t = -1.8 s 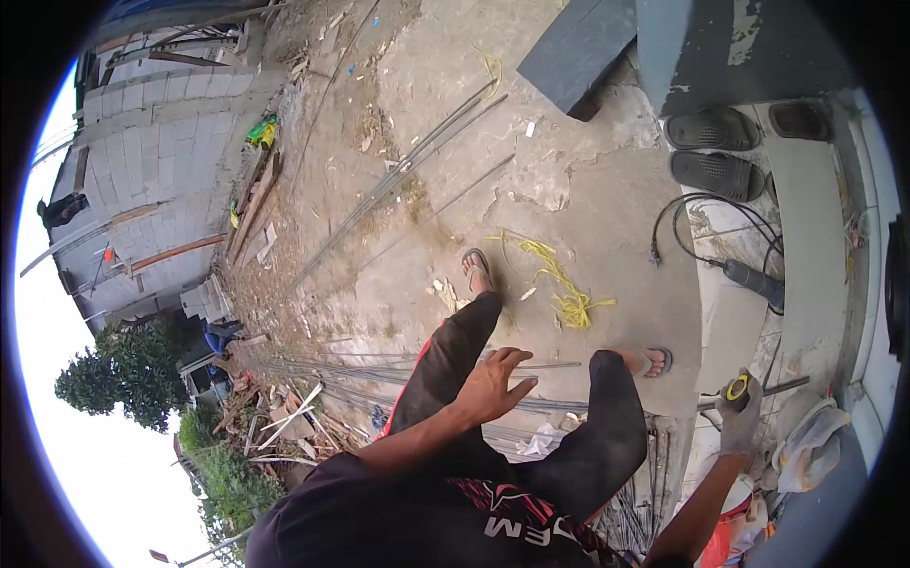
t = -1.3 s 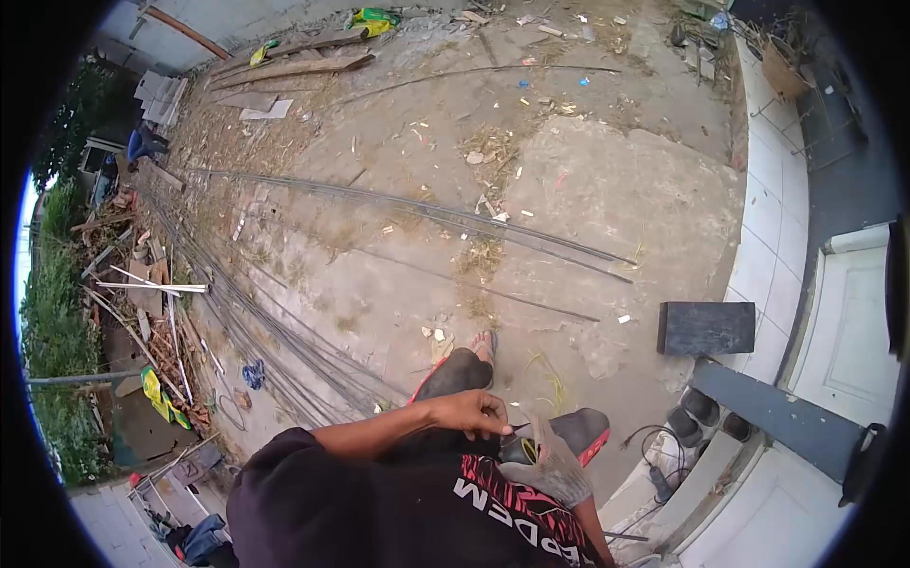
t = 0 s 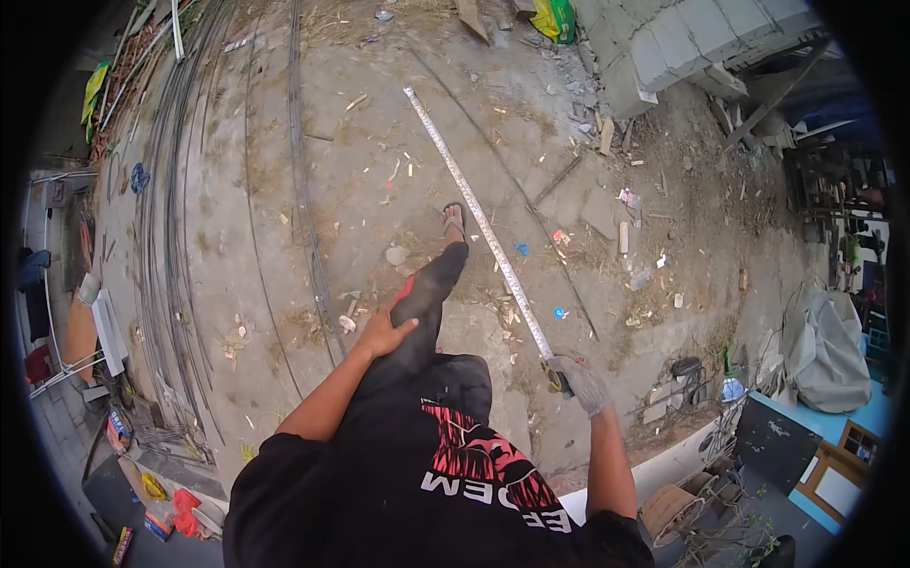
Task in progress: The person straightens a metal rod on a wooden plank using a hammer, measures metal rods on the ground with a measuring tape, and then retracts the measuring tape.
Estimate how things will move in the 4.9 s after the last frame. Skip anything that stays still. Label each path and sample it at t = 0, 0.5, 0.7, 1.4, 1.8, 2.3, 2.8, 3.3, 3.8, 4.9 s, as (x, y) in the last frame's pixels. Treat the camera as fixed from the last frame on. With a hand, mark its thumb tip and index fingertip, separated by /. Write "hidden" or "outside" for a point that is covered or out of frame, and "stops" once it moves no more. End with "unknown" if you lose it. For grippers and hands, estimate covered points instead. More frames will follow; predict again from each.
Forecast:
yellow and black measuring tape: (557, 378) (525, 128) (505, 107) (487, 103) (538, 166) (594, 279) (598, 333) (600, 338) (611, 359) (614, 372)
left hand: (414, 318)/(385, 295) (487, 227)/(465, 207) (491, 215)/(469, 199) (491, 203)/(470, 191) (492, 208)/(474, 193) (520, 253)/(511, 230) (573, 266)/(559, 263) (554, 247)/(550, 250) stops
right hand: (554, 360)/(553, 369) (516, 115)/(521, 127) (495, 96)/(502, 105) (481, 93)/(484, 102) (532, 155)/(531, 163) (592, 277)/(589, 276) (594, 338)/(594, 334) (596, 339)/(599, 335) (606, 363)/(610, 357) (607, 377)/(614, 371)

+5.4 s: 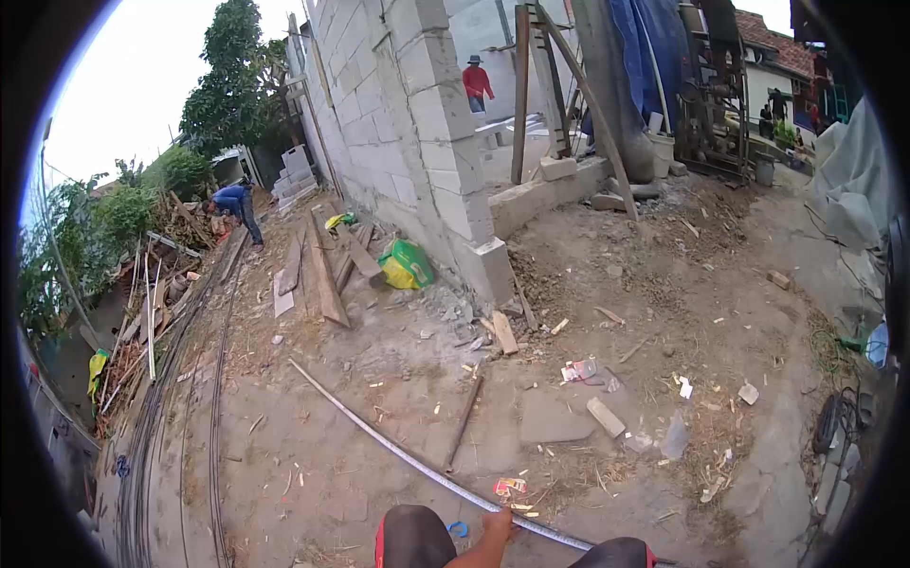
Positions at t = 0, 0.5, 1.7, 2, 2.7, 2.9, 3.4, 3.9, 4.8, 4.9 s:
yellow and black measuring tape: hidden hidden hidden hidden (535, 533) (539, 534) (537, 530) (529, 530) (489, 442) (456, 451)
left hand: (510, 506)/(505, 512) (497, 490)/(499, 496) (509, 470)/(516, 471) (505, 481)/(516, 481) (535, 489)/(547, 501) (541, 501)/(552, 514) (528, 497)/(544, 506) (511, 498)/(524, 516) (477, 426)/(484, 413) (440, 433)/(454, 413)
right hand: outside (578, 556)/(579, 552) (444, 506)/(447, 502) (448, 504)/(450, 501) (501, 529)/(504, 525) (519, 535)/(520, 531) (558, 543)/(557, 539) (566, 535)/(563, 532) (494, 411)/(487, 430) (446, 413)/(447, 429)

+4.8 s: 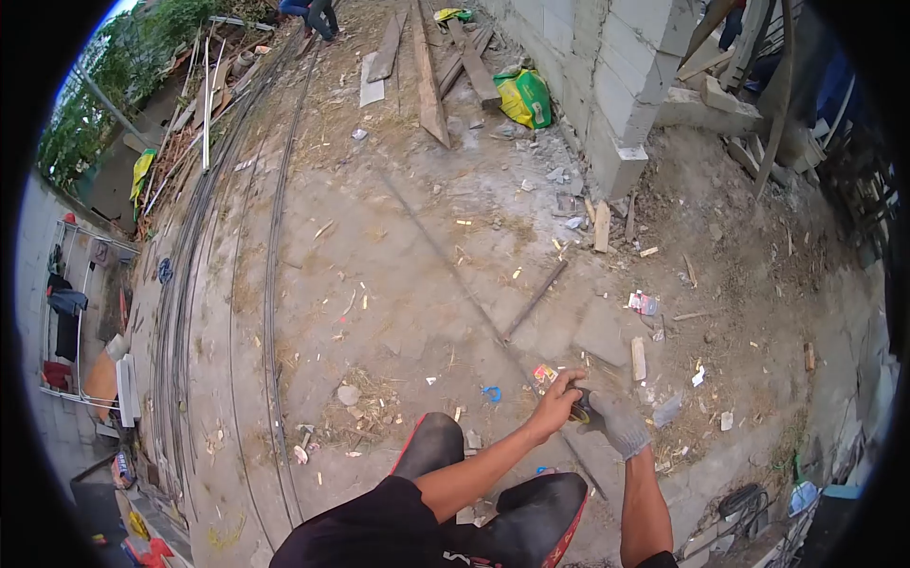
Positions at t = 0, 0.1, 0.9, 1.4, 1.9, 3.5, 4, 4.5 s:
yellow and black measuring tape: (580, 408) (570, 435) (215, 161) (267, 54) (291, 30) (251, 97) (223, 163) (191, 246)
thin metal rod: hidden hidden (395, 84) (395, 84) (395, 84) (372, 48) (354, 32) (357, 63)
left hand: (578, 392)/(585, 376) (563, 413)/(575, 393) (211, 173)/(205, 188) (203, 89)/(201, 94) (266, 41)/(265, 45) (367, 70)/(367, 71) (338, 79)/(339, 83) (342, 108)/(343, 111)
right hand: (597, 395)/(582, 395) (580, 416)/(568, 411) (187, 158)/(218, 157) (262, 59)/(267, 73) (289, 33)/(291, 39) (258, 99)/(258, 105) (226, 168)/(230, 170) (192, 258)/(202, 260)

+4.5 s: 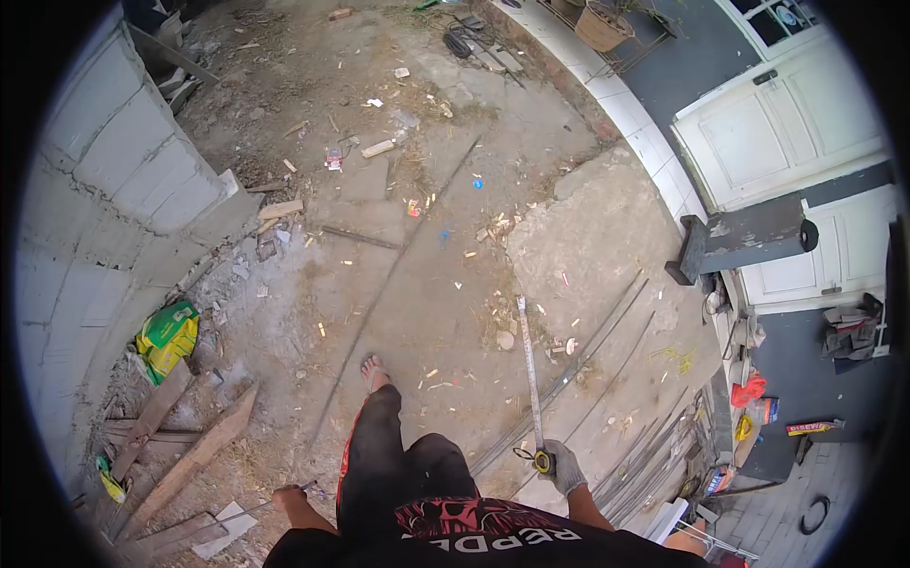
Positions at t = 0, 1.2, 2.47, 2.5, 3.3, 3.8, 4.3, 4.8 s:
yellow and black measuring tape: (543, 461) (621, 187) (493, 286) (478, 298) (227, 443) (232, 459) (235, 457) (240, 451)
thin metal rod: (235, 515) (243, 448) stops
left hand: (294, 491)/(294, 491) (562, 158)/(560, 168) (367, 446)/(376, 450) (378, 438)/(387, 446) (322, 480)/(329, 496) (329, 482)/(332, 495) stops
right hand: (550, 445)/(541, 445) (611, 173)/(606, 180) (477, 288)/(480, 291) (457, 304)/(462, 306) (217, 450)/(225, 446) (222, 465)/(229, 461) (225, 462)/(234, 458) (233, 456)/(239, 452)

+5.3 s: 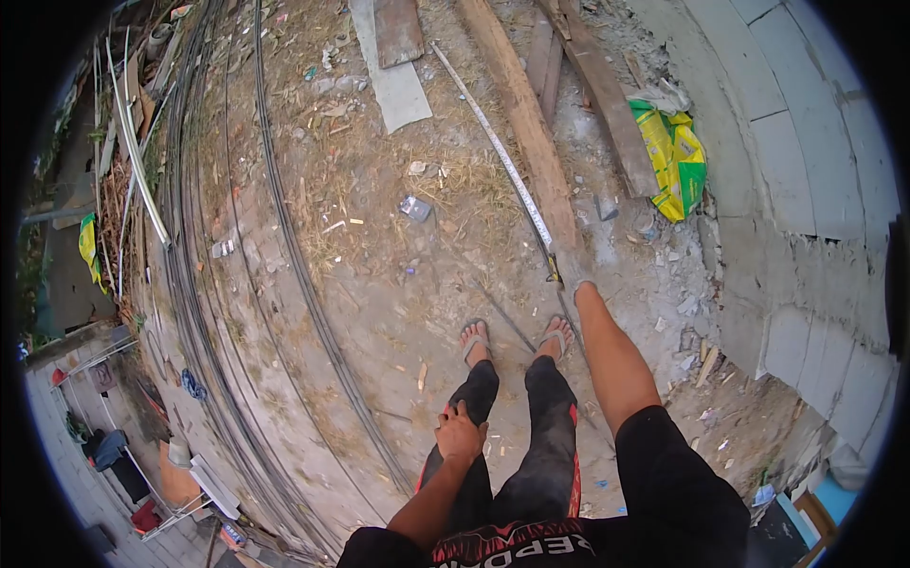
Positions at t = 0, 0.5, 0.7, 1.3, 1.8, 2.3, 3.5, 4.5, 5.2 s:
yellow and black measuring tape: (555, 267) (556, 266) (557, 264) (576, 329) (625, 457) (634, 450) (631, 469) stops
left hand: (485, 426)/(460, 405) (487, 426)/(462, 404) (488, 426)/(463, 403) (477, 421)/(456, 399) (503, 430)/(494, 407) (619, 401)/(623, 395) (611, 414)/(612, 412) (619, 431)/(619, 426) (618, 432)/(615, 429)
right hand: (555, 242)/(551, 258) (555, 243)/(553, 256) (557, 241)/(555, 261) (578, 327)/(579, 328) (623, 454)/(622, 449) (624, 444)/(628, 441) (625, 469)/(633, 464) (627, 466)/(635, 463) (633, 460)/(645, 461)

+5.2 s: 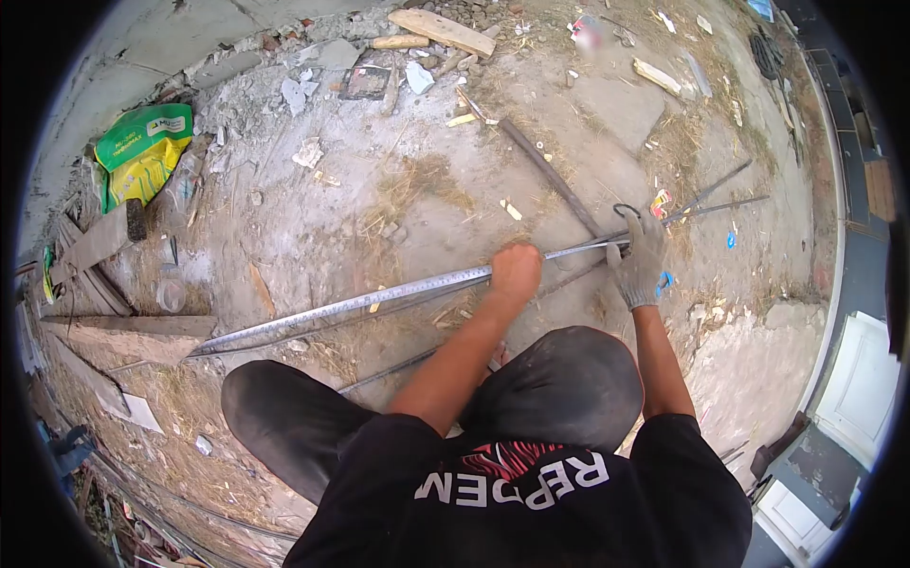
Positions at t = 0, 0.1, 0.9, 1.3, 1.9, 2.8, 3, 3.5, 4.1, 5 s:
yellow and black measuring tape: (631, 239) (651, 252) (634, 225) (637, 255) (649, 247) (650, 249) (648, 250) (645, 249) (643, 250) (633, 252)
small white stone chip: hidden hidden hidden (628, 219) (616, 244) (609, 252) (605, 253) (603, 252) (604, 254) (603, 294)
left hand: (536, 260)/(530, 264) (537, 260)/(531, 263) (534, 257)/(527, 261) (541, 256)/(529, 257) (542, 257)/(525, 257) (547, 252)/(537, 249) (545, 250)/(536, 248) (545, 245)/(535, 244) (543, 244)/(532, 246) (535, 261)/(529, 263)
right hand: (618, 242)/(631, 212) (600, 219)/(613, 191) (423, 100)/(431, 90) (628, 223)/(615, 216) (612, 247)/(621, 234) (610, 257)/(613, 245) (604, 257)/(609, 248) (604, 258)/(608, 247) (603, 259)/(609, 251) (626, 262)/(628, 237)

